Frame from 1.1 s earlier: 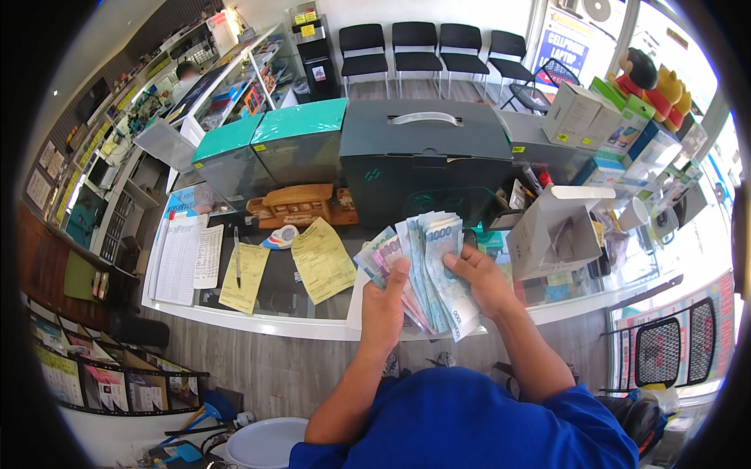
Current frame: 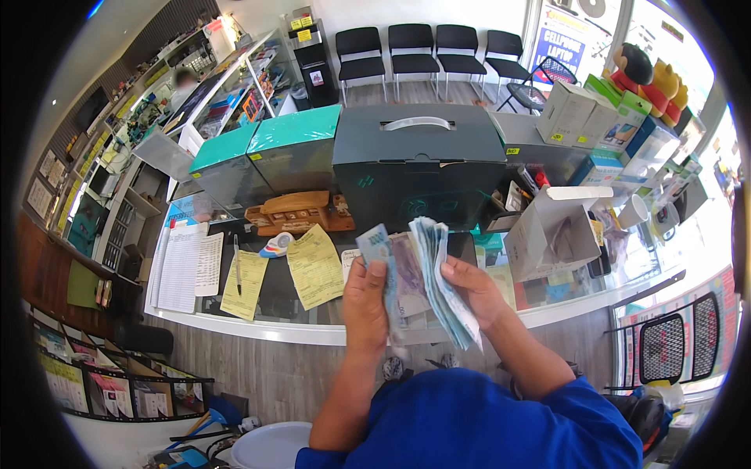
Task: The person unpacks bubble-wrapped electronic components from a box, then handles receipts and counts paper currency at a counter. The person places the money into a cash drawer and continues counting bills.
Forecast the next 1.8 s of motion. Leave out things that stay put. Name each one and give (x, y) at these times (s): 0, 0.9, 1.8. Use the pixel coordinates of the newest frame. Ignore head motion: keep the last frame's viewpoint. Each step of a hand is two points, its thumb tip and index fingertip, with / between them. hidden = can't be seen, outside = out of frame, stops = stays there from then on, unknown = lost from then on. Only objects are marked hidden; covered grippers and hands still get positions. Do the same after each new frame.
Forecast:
stack of banknotes: (420, 279) (419, 259) (380, 291)
left hand: (377, 263)/(383, 252) (363, 274)/(377, 257) (391, 293)/(412, 265)
right hand: (444, 266)/(421, 261) (423, 254)/(418, 241) (405, 317)/(398, 305)

